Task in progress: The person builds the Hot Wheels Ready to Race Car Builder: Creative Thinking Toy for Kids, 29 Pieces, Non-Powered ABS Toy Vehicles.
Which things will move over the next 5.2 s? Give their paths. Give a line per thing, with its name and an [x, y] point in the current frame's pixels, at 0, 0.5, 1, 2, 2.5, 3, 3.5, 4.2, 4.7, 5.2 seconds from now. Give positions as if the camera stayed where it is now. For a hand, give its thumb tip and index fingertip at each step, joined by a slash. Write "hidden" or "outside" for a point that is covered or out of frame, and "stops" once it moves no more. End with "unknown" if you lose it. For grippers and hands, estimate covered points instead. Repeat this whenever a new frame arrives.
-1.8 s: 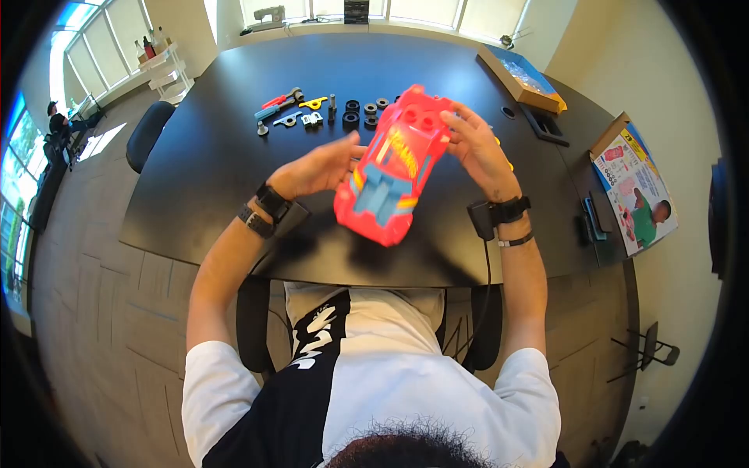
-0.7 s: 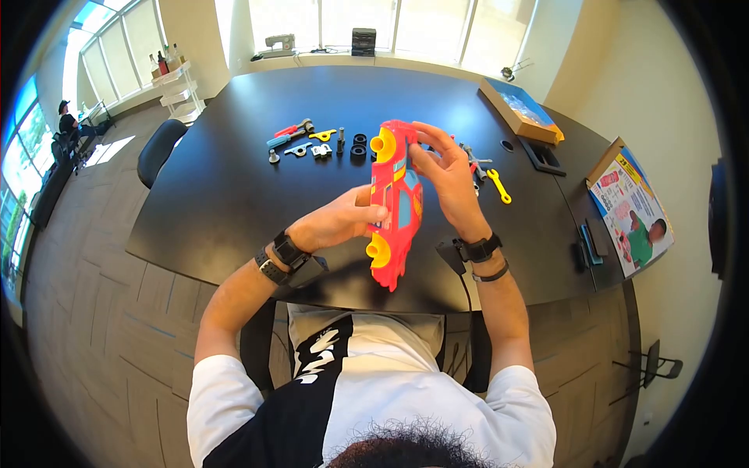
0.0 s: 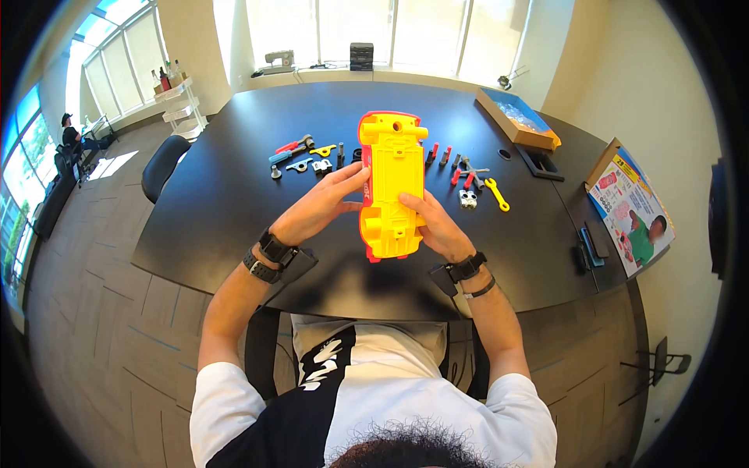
red toy car body: [391, 185] [393, 188] [366, 183] [370, 188] [381, 184] [436, 128] [409, 110] [406, 111] [407, 109] [413, 106]
black toy tire: [355, 167] [355, 167] [355, 167] [355, 167] [355, 167] [355, 167] [357, 164] [360, 107] [394, 119] [401, 117]
left hand: [365, 169]/[378, 162] [371, 169]/[363, 138] [366, 164]/[340, 131] [319, 131]/[341, 144] [307, 130]/[351, 145] [331, 127]/[333, 132] [355, 170]/[356, 162] [361, 115]/[347, 96] [383, 142]/[381, 116] [343, 147]/[336, 141]
right hand: [401, 191]/[387, 178] [404, 189]/[372, 199] [385, 203]/[380, 192] [419, 184]/[395, 179] [427, 170]/[396, 173] [464, 120]/[430, 125] [436, 101]/[405, 109] [431, 100]/[404, 103] [432, 100]/[404, 103] [439, 100]/[409, 104]

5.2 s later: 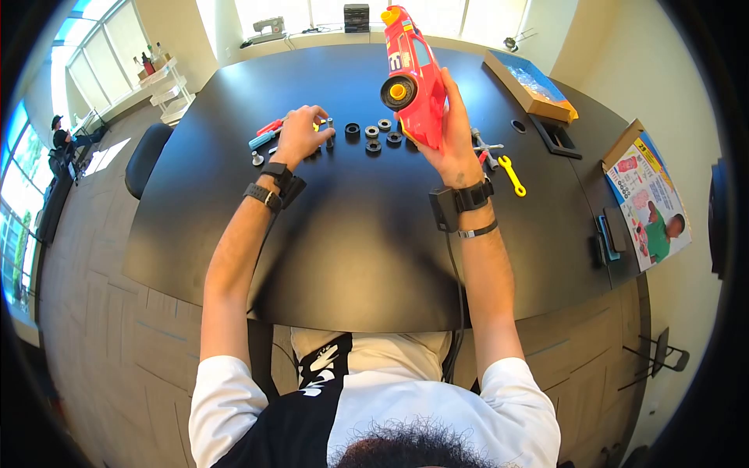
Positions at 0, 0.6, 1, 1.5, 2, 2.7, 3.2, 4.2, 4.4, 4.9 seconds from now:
red toy car body: [415, 76] [420, 76] [408, 81] [405, 83] [398, 85] [393, 85] [398, 84] [420, 75] [419, 77] [414, 77]
black toy tire: [399, 92] [402, 91] [390, 101] [388, 102] [385, 106] [383, 111] [385, 109] [405, 93] [404, 95] [398, 96]
black wheel rim ring: [373, 147] [367, 153] [363, 83] [380, 105] [380, 106] [378, 111] [381, 109] [404, 93] [402, 94] [397, 96]
black toy bolt: [330, 142] [330, 142] [330, 142] [330, 142] [330, 142] [330, 142] [330, 142] [330, 142] [330, 143] [342, 78]
left hand: [330, 125]/[323, 118] [365, 160]/[367, 147] [368, 97]/[360, 66] [384, 117]/[382, 84] [378, 120]/[379, 86] [359, 118]/[382, 87] [364, 109]/[381, 90] [330, 130]/[321, 116] [330, 139]/[322, 129] [339, 82]/[345, 77]
right hand: [449, 68]/[409, 73] [454, 69]/[414, 70] [440, 71]/[404, 70] [437, 73]/[401, 73] [432, 74]/[392, 78] [426, 75]/[386, 80] [433, 73]/[392, 77] [455, 68]/[411, 74] [452, 70]/[409, 74] [447, 71]/[406, 75]

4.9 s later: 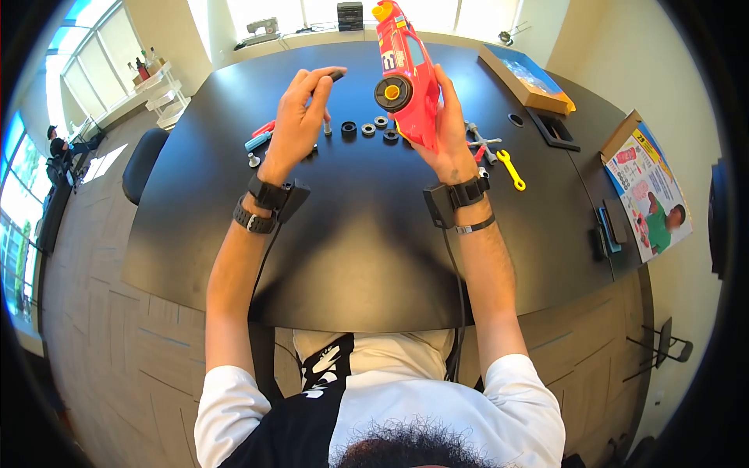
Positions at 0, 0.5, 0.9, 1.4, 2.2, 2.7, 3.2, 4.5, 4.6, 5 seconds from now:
red toy car body: [408, 73] [398, 76] [391, 77] [401, 75] [406, 74] [402, 73] [416, 70] [416, 74] [414, 77] [404, 81]
black toy tire: [393, 92] [386, 99] [376, 104] [389, 97] [392, 96] [387, 97] [401, 88] [399, 93] [398, 95] [388, 106]
black wheel rim ring: [392, 92] [383, 99] [384, 98] [385, 98] [388, 96] [383, 98] [399, 88] [397, 92] [396, 94] [386, 106]
black toy bolt: [335, 76] [372, 98] [376, 98] [380, 97] [379, 97] [376, 97] [396, 86] [393, 90] [392, 93] [382, 106]
black toy tire: [349, 129] [349, 129] [349, 129] [349, 129] [349, 129] [349, 129] [349, 129] [349, 133] [349, 137] [334, 56]
left hand: [332, 80]/[339, 75] [369, 99]/[379, 63] [392, 106]/[351, 33] [370, 91]/[342, 50] [385, 112]/[384, 86] [380, 102]/[385, 80] [377, 131]/[370, 92] [347, 142]/[346, 130] [346, 144]/[344, 136] [340, 62]/[324, 38]

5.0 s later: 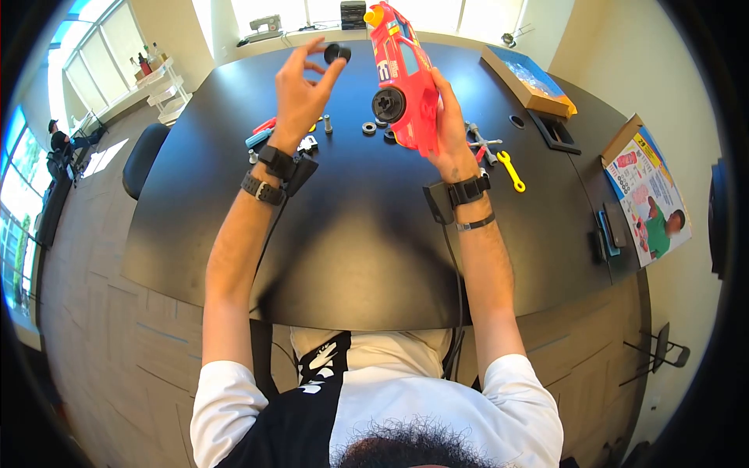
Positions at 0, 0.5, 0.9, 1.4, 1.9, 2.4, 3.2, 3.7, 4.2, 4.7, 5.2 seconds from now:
red toy car body: [406, 80] [390, 83] [417, 75] [419, 76] [411, 78] [404, 78] [399, 81] [400, 81] [399, 83] [401, 81] [410, 76]
black toy tire: [390, 104] [378, 119] [405, 104] [406, 104] [404, 110] [397, 116] [393, 119] [394, 120] [393, 119] [395, 118] [403, 111]
black wheel rim ring: [387, 104] [375, 119] [404, 103] [404, 104] [402, 110] [395, 116] [390, 119] [391, 120] [391, 119] [394, 118] [402, 111]
black toy bolt: [384, 104] [371, 121] [402, 101] [402, 103] [399, 110] [392, 117] [387, 120] [388, 121] [389, 121] [392, 119] [399, 111]
black toy tire: [337, 54] [345, 26] [382, 9] [386, 12] [375, 14] [364, 13] [360, 16] [361, 19] [362, 22] [362, 18] [374, 14]
gray wheel rim ring: [369, 128] [369, 128] [369, 128] [370, 127] [331, 16] [348, 7] [348, 13] [349, 15] [351, 18] [351, 15] [369, 11]
left hand: [343, 59]/[328, 36] [357, 47]/[343, 18] [371, 102]/[366, 98] [373, 130]/[362, 123] [339, 26]/[330, 7] [363, 19]/outside [367, 26]/outside [357, 29]/[359, 2] [343, 29]/[365, 5] [348, 27]/[358, 4] [338, 46]/[338, 36]
right hand: [436, 68]/[401, 68] [423, 70]/[387, 72] [451, 66]/[412, 66] [452, 67]/[416, 66] [448, 66]/[408, 68] [439, 68]/[400, 69] [432, 71]/[394, 74] [432, 72]/[394, 76] [432, 74]/[394, 78] [433, 73]/[394, 76] [445, 67]/[401, 77]

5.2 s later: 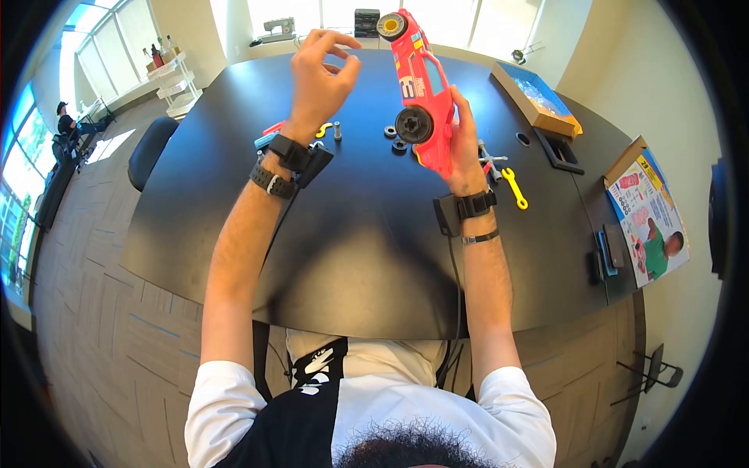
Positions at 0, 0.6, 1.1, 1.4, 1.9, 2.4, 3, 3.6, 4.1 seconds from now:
red toy car body: [424, 90] [429, 91] [423, 95] [419, 96] [412, 99] stops
black toy tire: [414, 124] [417, 122] [412, 124] [407, 126] [401, 129] stops
black wheel rim ring: [413, 124] [416, 122] [410, 124] [406, 126] [399, 129] stops
black toy bolt: [411, 124] [414, 122] [409, 123] [404, 126] [395, 129] stops
black toy tire: [393, 26] [399, 26] [392, 33] [386, 34] [378, 38] [380, 33] [375, 35] stops
gray wheel rim ring: [391, 25] [397, 24] [390, 31] [384, 34] [377, 38] [378, 32] [373, 35] stops
gray toy bolt: [337, 130] [337, 129] [338, 44] [358, 30] [372, 32] [373, 28] [368, 34] stops
left hand: [355, 55]/[356, 45] [339, 127]/[332, 123] [333, 49]/[339, 43] [361, 25]/[357, 15] [376, 35]/[382, 12] [361, 34]/[343, 7] [356, 28]/[349, 15] [354, 30]/[340, 13] [370, 32]/[342, 10]
right hand: [458, 84]/[415, 91] [463, 81]/[420, 86] [455, 87]/[419, 84] [450, 87]/[413, 87] [443, 90]/[410, 90] stops

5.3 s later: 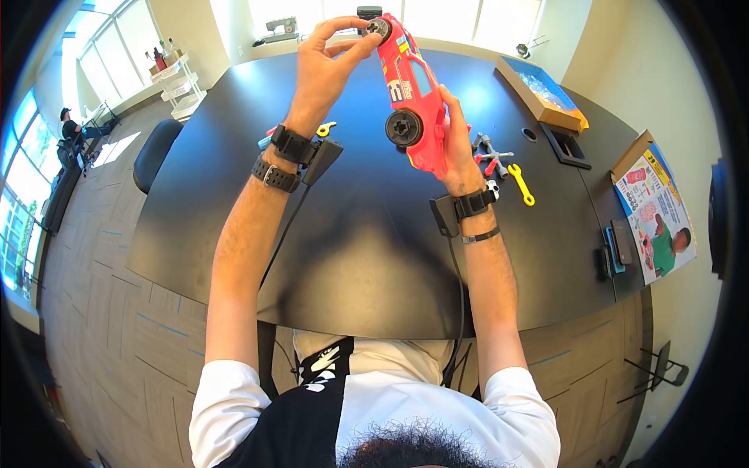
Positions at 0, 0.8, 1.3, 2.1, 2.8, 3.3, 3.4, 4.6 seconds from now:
red toy car body: [414, 94] [418, 89] [344, 91] [332, 94] [333, 99] [330, 98] [330, 99] [340, 101]
black toy tire: [405, 128] [389, 113] hidden hidden hidden hidden hidden hidden
black wheel rim ring: [403, 128] [384, 113] hidden hidden hidden hidden hidden hidden
black toy tire: hidden hidden [421, 143] [380, 107] [361, 114] [350, 115] [348, 115] [360, 122]
black wheel rim ring: [403, 144] [403, 144] [403, 144] [403, 144] [403, 144] [403, 148] [398, 135] [360, 120]
left hand: [369, 35]/[369, 22] [381, 60]/[388, 73] [322, 76]/[351, 79] [316, 86]/[339, 86] [313, 89]/[333, 87] [302, 87]/[329, 83] [301, 87]/[329, 83] [313, 87]/[342, 85]
right hand: [446, 83]/[408, 88] [452, 72]/[421, 75] [423, 124]/[427, 119] [383, 111]/[385, 96] [404, 135]/[407, 132] [406, 153]/[407, 146] [402, 141]/[403, 132] [369, 131]/[354, 102]

